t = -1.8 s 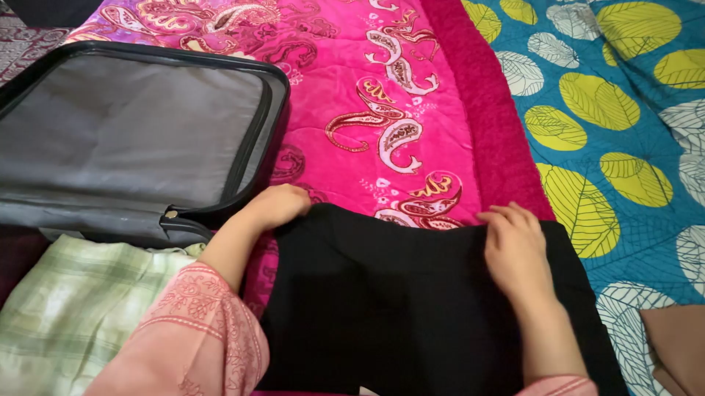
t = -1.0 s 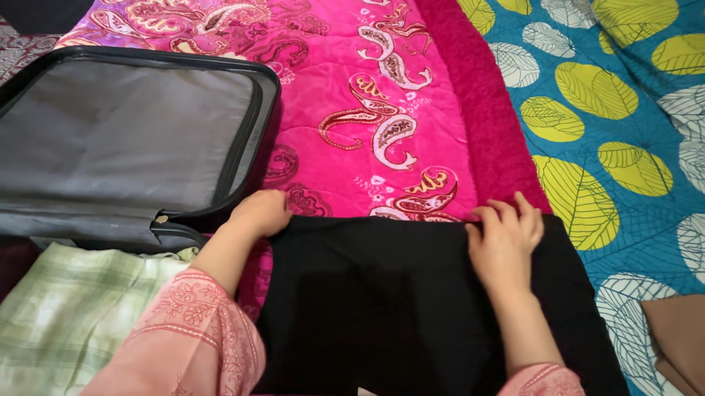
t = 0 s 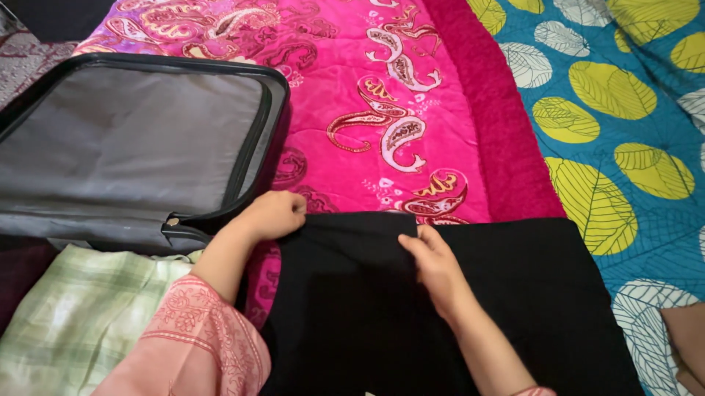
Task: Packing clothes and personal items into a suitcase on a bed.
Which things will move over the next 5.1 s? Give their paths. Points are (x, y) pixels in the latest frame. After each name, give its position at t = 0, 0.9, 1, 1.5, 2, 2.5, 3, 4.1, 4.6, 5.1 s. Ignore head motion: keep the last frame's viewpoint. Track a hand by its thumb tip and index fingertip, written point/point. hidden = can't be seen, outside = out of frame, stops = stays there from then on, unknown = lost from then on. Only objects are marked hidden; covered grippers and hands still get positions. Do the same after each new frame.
black T-shirt with white lettering: (441, 308) (443, 302) (444, 301) (445, 305) (466, 341) (476, 345) (480, 394) (424, 331) (348, 345) (344, 317)
left hand: (300, 217)/(299, 217) (324, 229)/(320, 224) (323, 233)/(316, 227) (329, 229)/(324, 218) (249, 295)/(319, 278) (239, 288)/(303, 271) (248, 285)/(307, 270) (243, 285)/(295, 270) (275, 285)/(302, 278) (315, 309)/(301, 275)
right hand: (405, 239)/(403, 244) (363, 264)/(364, 235) (362, 273)/(369, 237) (354, 288)/(373, 238) (627, 289)/(592, 293) (619, 293)/(582, 291) (594, 258)/(614, 256) (539, 274)/(548, 268) (396, 265)/(408, 240) (399, 286)/(395, 267)

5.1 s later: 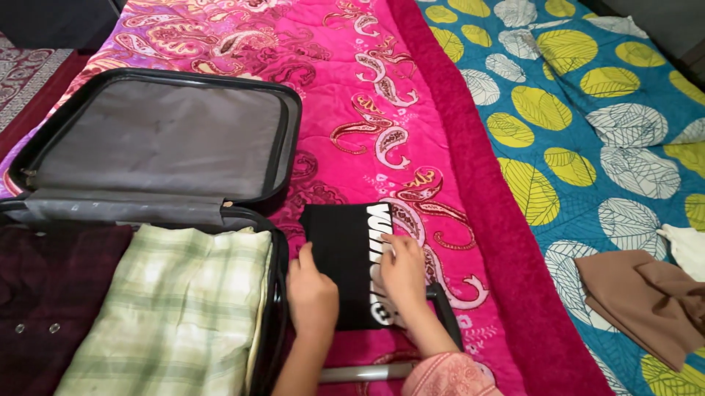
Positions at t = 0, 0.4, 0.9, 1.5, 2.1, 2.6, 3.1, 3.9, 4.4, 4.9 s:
black T-shirt with white lettering: (350, 266) (352, 265) (391, 270) (422, 196) (384, 240) (385, 243) (384, 254) (389, 270) (399, 277) (217, 280)
left hand: (320, 273)/(307, 246) (321, 279)/(303, 257) (351, 269)/(355, 266) (352, 265)/(356, 261) (362, 272)/(349, 275) (345, 268)/(335, 276) (347, 299)/(333, 288) (346, 268)/(333, 278) (357, 267)/(362, 267) (168, 277)/(155, 267)
right hand: (388, 252)/(383, 237) (378, 254)/(387, 248) (408, 243)/(399, 233) (386, 234)/(402, 200) (440, 248)/(451, 243) (432, 249)/(426, 255) (428, 290)/(437, 295) (414, 253)/(424, 254) (415, 235)/(402, 229) (250, 279)/(271, 255)

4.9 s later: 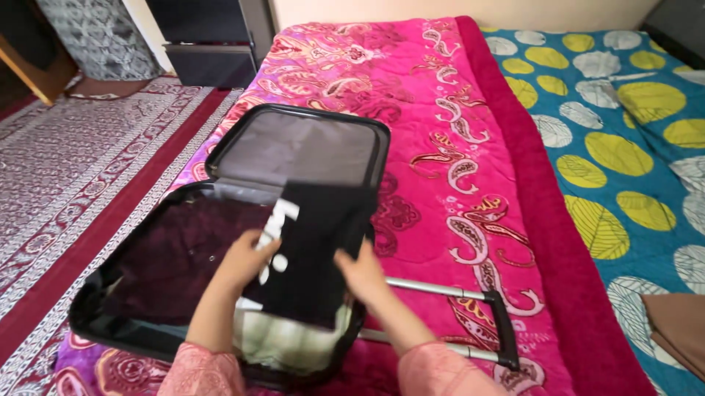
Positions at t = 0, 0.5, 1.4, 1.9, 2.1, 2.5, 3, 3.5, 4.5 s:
black T-shirt with white lettering: (308, 251) (306, 264) (293, 269) stops
white sleeveless top: hidden hidden outside outside (681, 204) (453, 241) (486, 244) (420, 265) (461, 311)
left hand: (277, 242)/(266, 236) (269, 282)/(250, 267) (372, 298)/(371, 297) (386, 287)/(381, 281) (411, 278)/(404, 267) (423, 279)/(424, 271) (397, 281)/(399, 269) (357, 260)/(366, 247) (361, 252)/(364, 243)
right hand: (335, 250)/(349, 239) (328, 300)/(334, 268) outside outside (593, 226)/(576, 229) (473, 250)/(466, 249) (565, 233)/(572, 227) (403, 314)/(409, 265) (558, 277)/(560, 265)

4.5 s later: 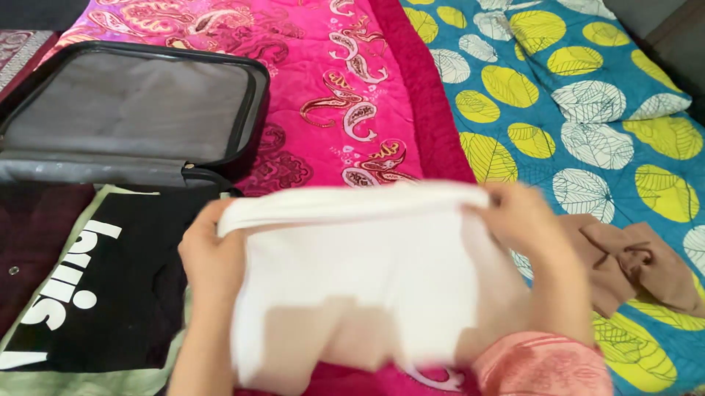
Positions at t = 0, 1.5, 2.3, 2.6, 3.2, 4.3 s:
white sleeveless top: (358, 275) (381, 219) (388, 218) (388, 215) (387, 224) (385, 218)
left hand: (251, 221)/(254, 210) (297, 276)/(280, 242) (290, 253)/(274, 237) (290, 249)/(282, 241) (293, 265)/(291, 264) (279, 273)/(275, 271)
right hand: (467, 217)/(469, 203) (491, 227)/(502, 230) (494, 254)/(509, 259) (419, 256)/(419, 254) (431, 265)/(445, 273) (443, 252)/(444, 254)

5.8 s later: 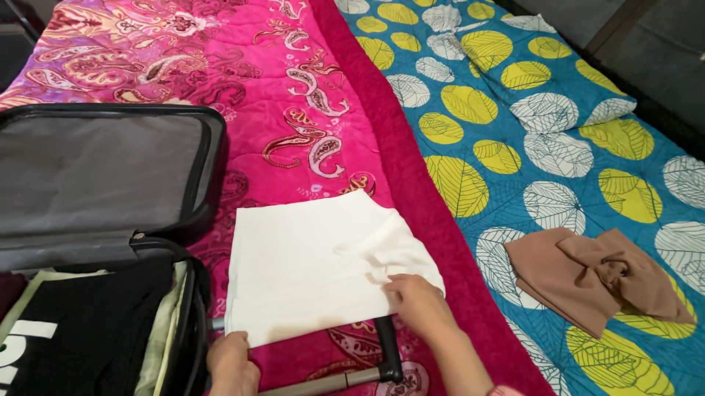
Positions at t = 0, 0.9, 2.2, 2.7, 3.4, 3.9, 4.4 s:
white sleeveless top: (328, 266) (340, 256) (339, 268) (344, 275) (357, 270) stops
left hand: (244, 333)/(242, 329) (243, 327)/(243, 324) (249, 343)/(240, 342) (248, 334)/(246, 326) (256, 326)/(255, 322) (257, 332)/(235, 319) (241, 260)/(225, 273)
right hand: (394, 295)/(386, 289) (468, 247)/(467, 236) (315, 215)/(313, 202) (340, 266)/(328, 251) (457, 234)/(441, 223) (351, 331)/(348, 312) (350, 306)/(354, 312)

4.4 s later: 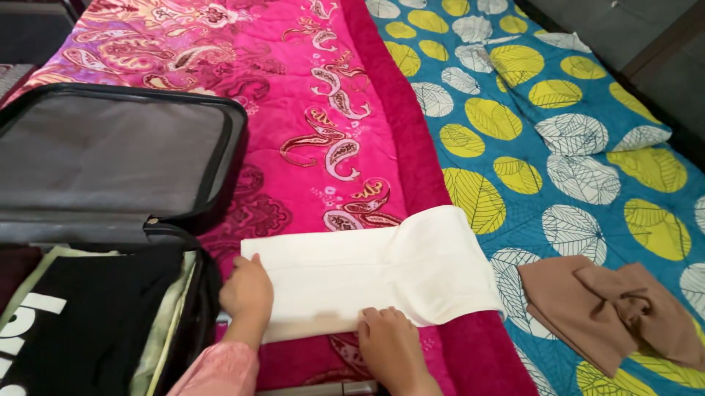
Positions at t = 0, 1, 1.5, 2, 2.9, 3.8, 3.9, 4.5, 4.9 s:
white sleeveless top: (369, 277) (335, 282) (335, 282) (338, 283) (388, 293) (339, 305) (340, 304) (348, 303) (354, 296)
left hand: (256, 255)/(239, 267) (206, 236)/(200, 238) (217, 235)/(201, 231) (221, 234)/(218, 230) (267, 259)/(244, 254) (281, 300)/(254, 288) (284, 306)/(260, 285) (314, 335)/(283, 310) (300, 312)/(279, 315)
right hand: (364, 317)/(367, 323) (446, 274)/(447, 267) (451, 295)/(464, 295) (449, 294)/(463, 283) (518, 273)/(501, 255) (408, 269)/(421, 266) (391, 277)/(405, 281) (394, 272)/(405, 274) (409, 289)/(405, 288)

